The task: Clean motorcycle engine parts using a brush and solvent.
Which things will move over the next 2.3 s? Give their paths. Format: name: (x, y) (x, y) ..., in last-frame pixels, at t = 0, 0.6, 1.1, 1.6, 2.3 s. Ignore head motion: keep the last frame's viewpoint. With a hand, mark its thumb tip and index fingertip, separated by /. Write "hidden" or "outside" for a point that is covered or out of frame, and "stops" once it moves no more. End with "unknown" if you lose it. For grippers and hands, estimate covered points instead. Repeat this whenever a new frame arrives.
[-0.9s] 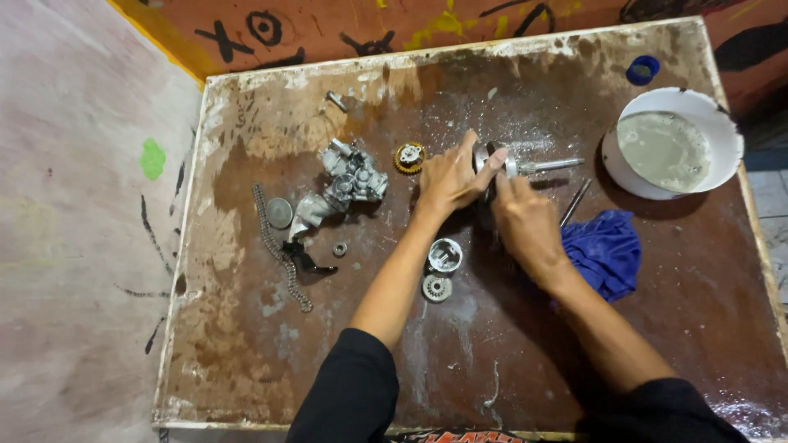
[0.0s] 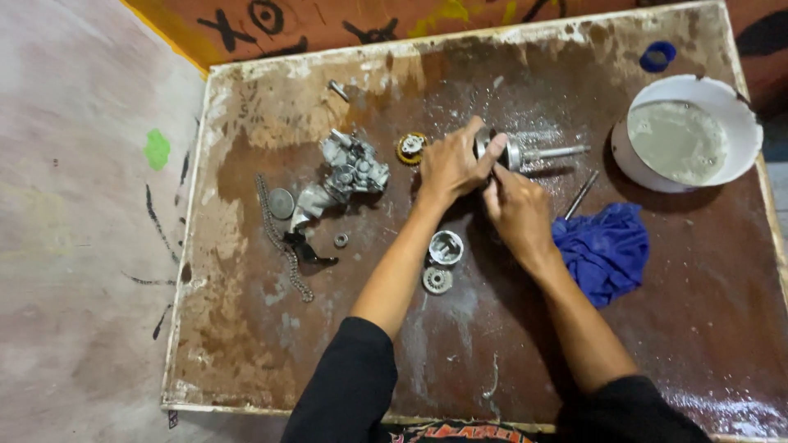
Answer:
left hand: (505, 142)/(482, 138) (505, 144)/(483, 143) (494, 149)/(482, 124) (503, 166)/(483, 130) (501, 199)/(483, 128)
right hand: (492, 191)/(491, 172) (491, 199)/(495, 188) (493, 201)/(494, 184) (528, 234)/(532, 225) (500, 199)/(503, 189)

